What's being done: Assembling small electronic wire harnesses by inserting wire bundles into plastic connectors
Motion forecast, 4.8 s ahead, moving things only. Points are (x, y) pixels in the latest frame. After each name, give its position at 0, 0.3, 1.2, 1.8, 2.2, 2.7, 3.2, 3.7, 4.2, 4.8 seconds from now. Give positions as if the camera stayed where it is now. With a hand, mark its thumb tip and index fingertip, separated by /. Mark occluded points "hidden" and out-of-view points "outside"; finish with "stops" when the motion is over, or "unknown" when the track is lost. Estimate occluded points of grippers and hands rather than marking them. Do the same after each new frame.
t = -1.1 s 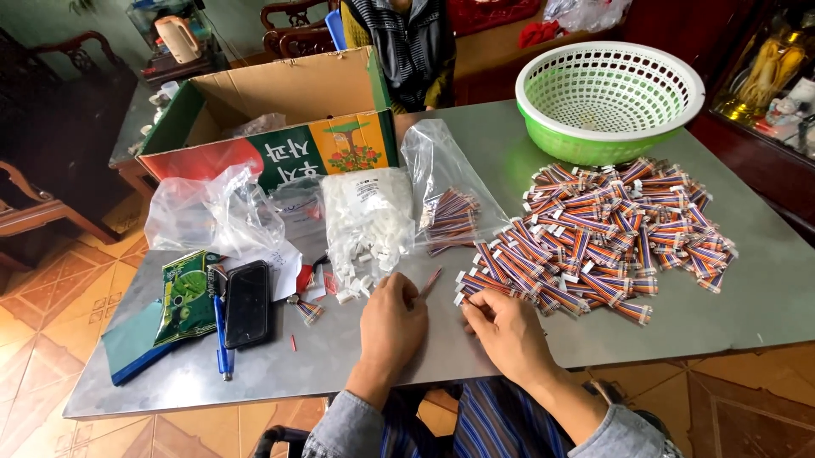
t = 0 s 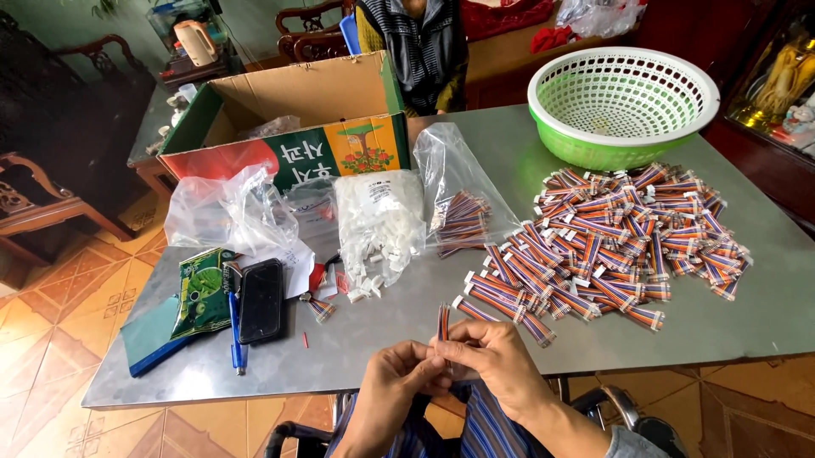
multicolored wire bundle: (443, 331) (443, 349) (448, 380) (444, 330) (442, 332) (452, 322) (451, 325) (451, 327) stops
small white plastic connector: hidden hidden hidden hidden hidden (426, 316) (435, 319) (436, 323) (436, 329) (435, 331)
left hand: (443, 359)/(444, 364) (444, 377)/(449, 377) (439, 354)/(432, 358) (397, 319)/(384, 302) (362, 305)/(358, 309) (419, 317)/(427, 307) (428, 317)/(434, 308) (430, 320)/(438, 313) (431, 325)/(440, 319) (429, 333)/(437, 321)
right hand: (434, 344)/(436, 354) (433, 345)/(435, 353) (428, 367)/(447, 379) (441, 333)/(439, 341) (440, 336)/(440, 345) (452, 324)/(445, 334) (451, 326)/(451, 342) (450, 327)/(457, 345) (450, 330)/(459, 352) (447, 335)/(448, 345)

